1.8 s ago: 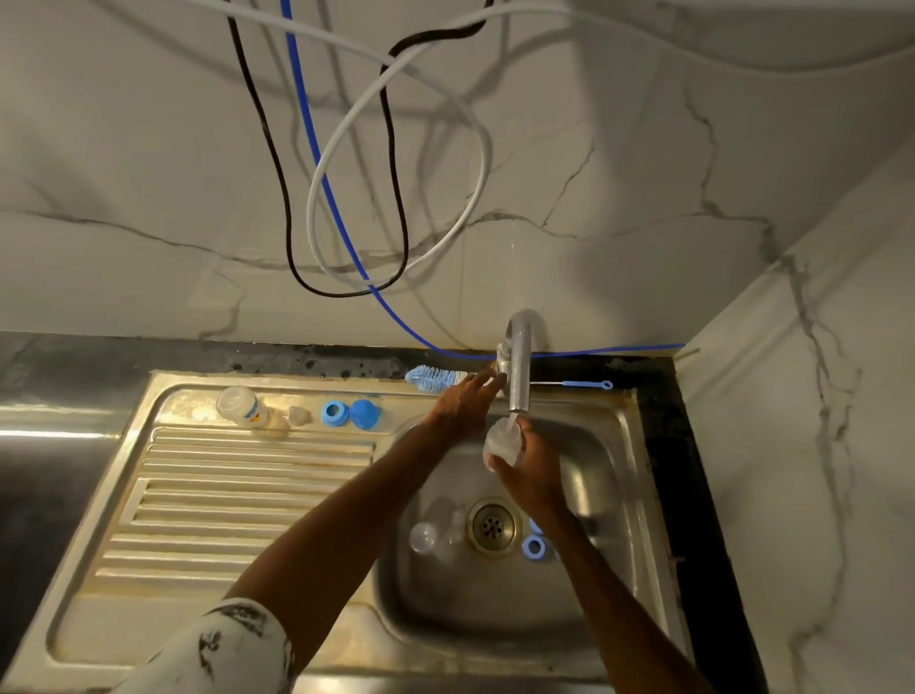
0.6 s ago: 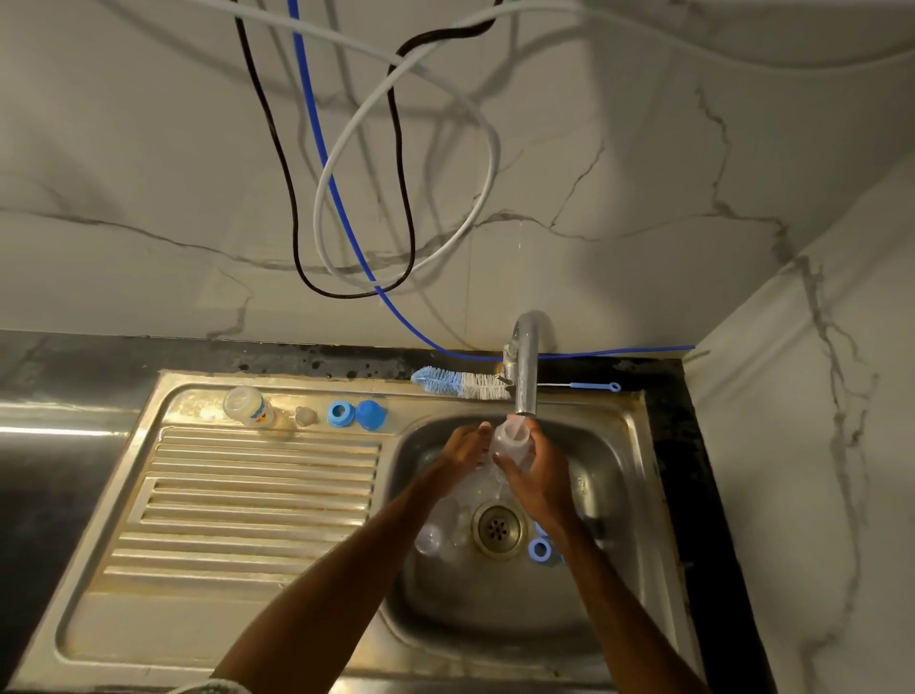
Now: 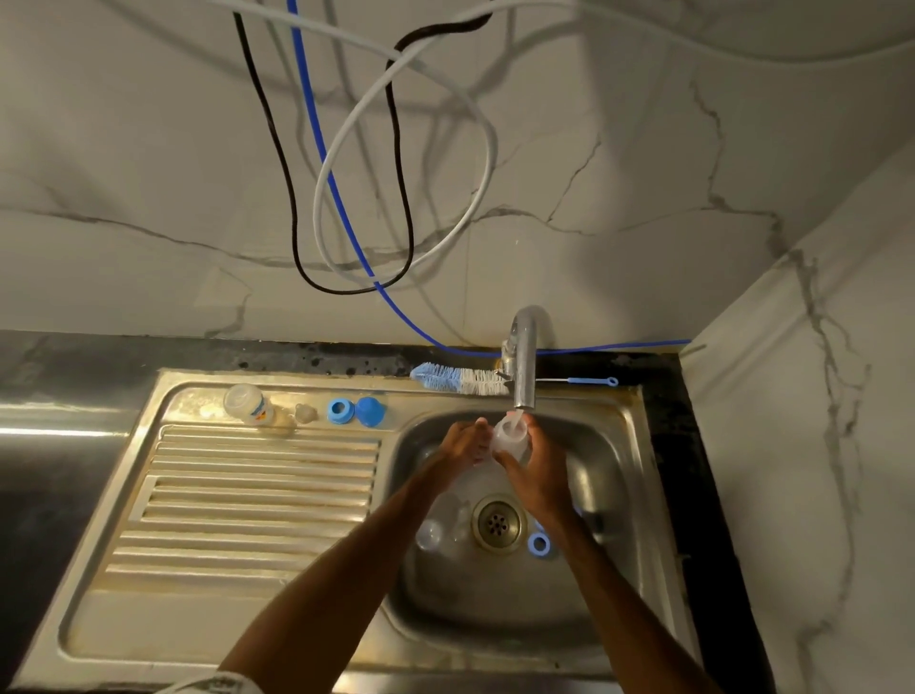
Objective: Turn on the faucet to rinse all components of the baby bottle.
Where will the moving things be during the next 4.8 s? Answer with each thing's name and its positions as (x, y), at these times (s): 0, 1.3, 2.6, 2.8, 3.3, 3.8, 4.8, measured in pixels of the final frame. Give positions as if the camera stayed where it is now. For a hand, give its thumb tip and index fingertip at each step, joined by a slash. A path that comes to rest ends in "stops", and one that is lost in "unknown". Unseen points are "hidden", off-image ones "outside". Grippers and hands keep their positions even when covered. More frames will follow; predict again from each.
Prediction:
clear plain baby bottle: (510, 438) (507, 446) (499, 450) (490, 464) (502, 442) (505, 423) (518, 439)
left hand: (486, 419)/(490, 432) (498, 418)/(505, 438) (486, 418)/(495, 436) (491, 415)/(499, 437) (497, 425)/(487, 424) (541, 424)/(511, 430) (505, 406)/(510, 417)
right hand: (495, 451)/(515, 415) (513, 424)/(502, 445) (491, 445)/(507, 421) (498, 431)/(493, 451) (517, 429)/(507, 427) (518, 446)/(510, 445) (516, 430)/(506, 443)

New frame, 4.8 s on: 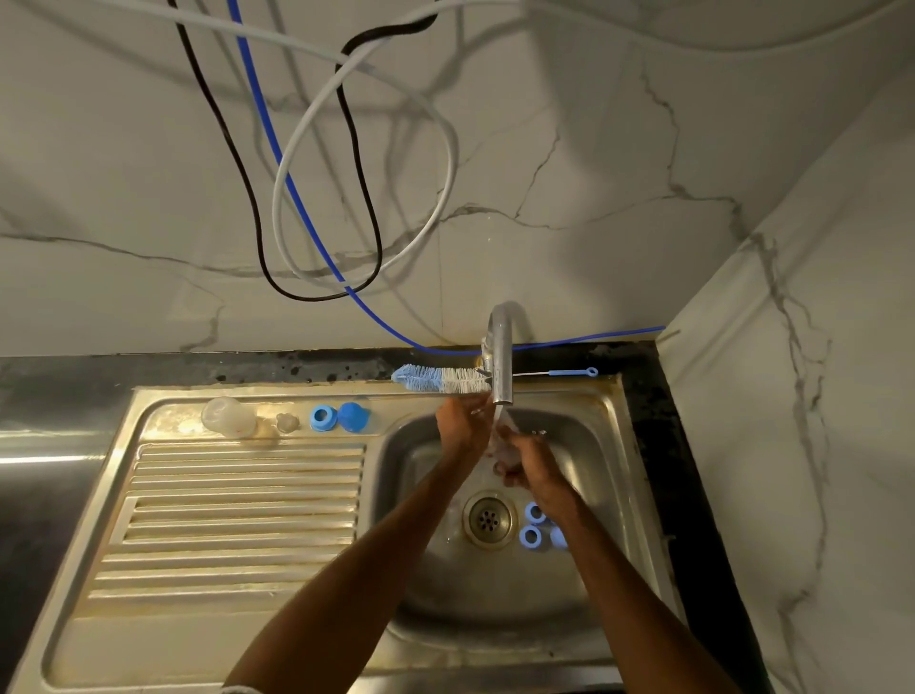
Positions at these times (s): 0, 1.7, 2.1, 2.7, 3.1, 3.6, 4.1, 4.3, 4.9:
clear plain baby bottle: (500, 435) (483, 413) (496, 421) (487, 417) (481, 414) (474, 405) (484, 419) (487, 428) (489, 426)
left hand: (486, 403)/(492, 414) (483, 396)/(492, 398) (483, 405)/(505, 417) (485, 409)/(501, 422) (471, 401)/(494, 414) (479, 397)/(483, 416) (482, 400)/(494, 413) (477, 414)/(487, 419) (475, 450)/(474, 432)
right hand: (498, 426)/(489, 440) (489, 399)/(474, 405) (493, 404)/(500, 397) (478, 394)/(482, 399) (485, 415)/(479, 410) (471, 435)/(470, 410) (489, 413)/(494, 396) (485, 432)/(501, 405) (474, 446)/(507, 411)

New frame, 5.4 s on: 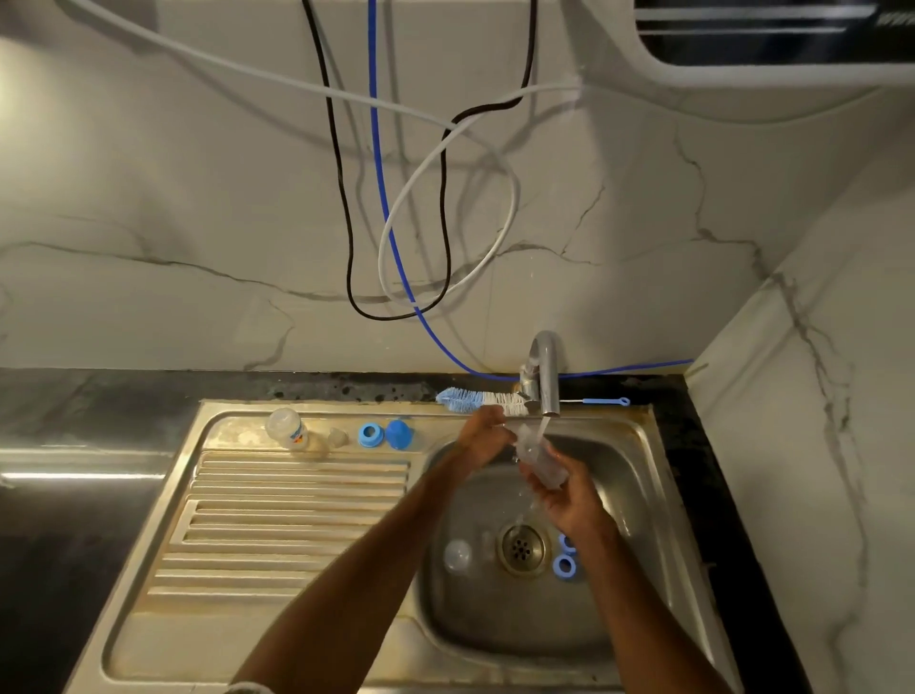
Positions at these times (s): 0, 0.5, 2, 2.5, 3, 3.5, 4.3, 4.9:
clear plain baby bottle: (538, 456) (546, 466) (276, 475) (275, 466) (278, 471) stops
left hand: (509, 439)/(511, 430) (531, 411)/(528, 401) (302, 485)/(280, 472) (303, 478)/(281, 462) (306, 485)/(279, 471) (312, 543)/(289, 524) (452, 513)/(455, 495) (466, 506)/(472, 496)
right hand: (544, 448)/(535, 455) (539, 469)/(550, 475) (342, 501)/(360, 478) (356, 495)/(367, 478) (361, 493)/(370, 479) (395, 494)/(390, 476) (494, 534)/(490, 531) (491, 511)/(492, 518)

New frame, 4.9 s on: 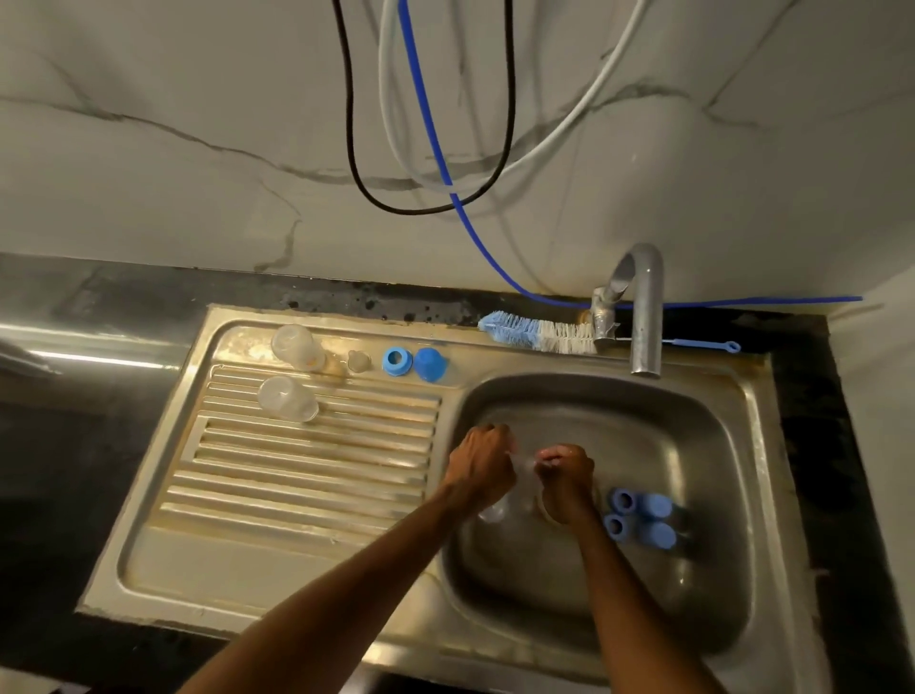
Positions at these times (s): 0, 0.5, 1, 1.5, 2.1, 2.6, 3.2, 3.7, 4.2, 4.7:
clear silicone bottle nipple: (543, 464) (613, 427) (618, 405) (627, 393) (624, 396) (610, 396) (620, 399) (614, 394) stops
left hand: (505, 457)/(513, 447) (612, 382)/(618, 309) (592, 343)/(608, 316) (585, 355)/(603, 319) (599, 384)/(599, 330) (615, 387)/(629, 392) (625, 384)/(621, 401) (610, 397)/(610, 391) (582, 391)/(588, 408) (599, 408)/(596, 399)
right hand: (535, 460)/(535, 468) (611, 429)/(609, 415) (608, 415)/(613, 393) (613, 396)/(623, 377) (605, 400)/(614, 379) (617, 395)/(602, 400) (623, 387)/(610, 395) (616, 399)/(618, 388) (604, 394)/(603, 381) (594, 403)/(610, 386)

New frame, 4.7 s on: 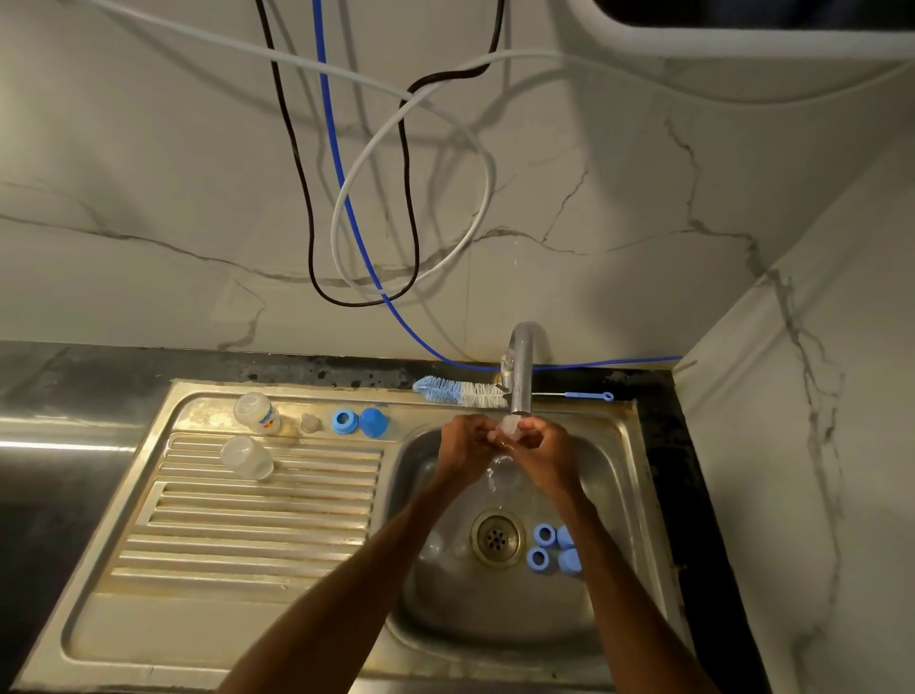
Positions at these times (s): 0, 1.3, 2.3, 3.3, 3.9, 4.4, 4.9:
clear silicone bottle nipple: (510, 428) (520, 429) (504, 450) (358, 455) (309, 463) (300, 463) (301, 462)
left hand: (502, 446)/(500, 439) (488, 415)/(494, 390) (494, 441)/(501, 454) (304, 495)/(311, 479) (281, 527)/(298, 486) (280, 510)/(300, 485) (339, 520)/(349, 498)
right hand: (494, 439)/(506, 426) (507, 435)/(515, 419) (495, 453)/(503, 441) (347, 460)/(346, 467) (308, 458)/(312, 456) (295, 461)/(301, 455) (375, 463)/(376, 449)

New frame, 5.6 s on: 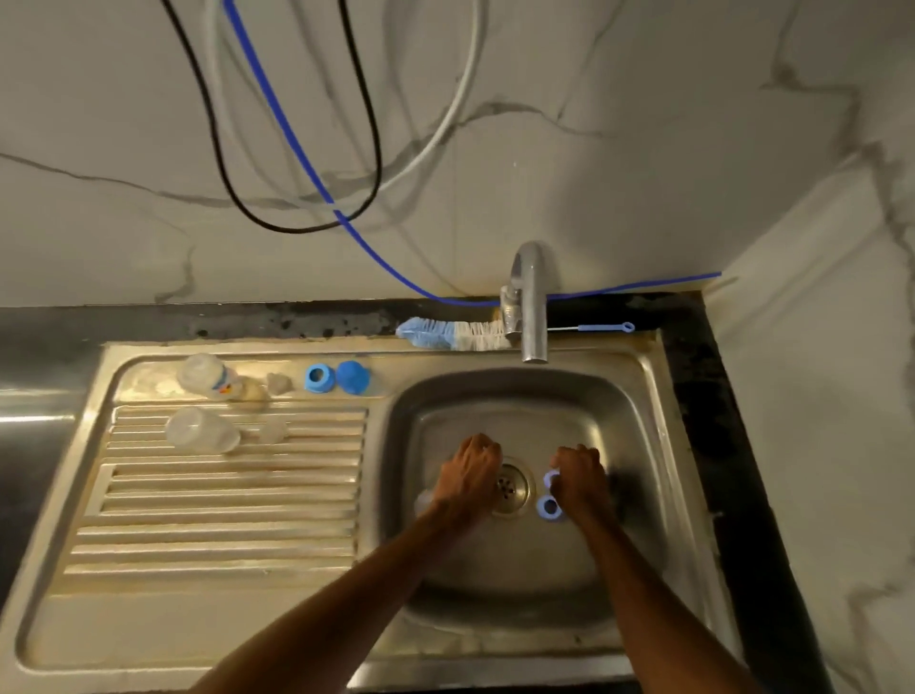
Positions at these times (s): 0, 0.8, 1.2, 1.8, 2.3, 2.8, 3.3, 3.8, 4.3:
periwinkle blue bottle ring: (552, 479) (532, 419) (530, 383) (520, 391) (527, 381) (522, 373) (524, 371) (525, 384) (515, 381)
left hand: (499, 477)/(495, 454) (521, 362)/(540, 336) (510, 392)/(520, 341) (509, 370)/(514, 375) (524, 369)/(541, 392) (535, 379)/(543, 383) (519, 378)/(529, 402) (535, 393)/(540, 390) (511, 372)/(523, 393)
right hand: (555, 486)/(557, 470) (526, 414)/(538, 402) (521, 376)/(534, 366) (518, 381)/(521, 384) (531, 398)/(521, 395) (540, 375)/(522, 372) (533, 381)/(529, 376) (537, 384)/(523, 389) (516, 401)/(516, 399)

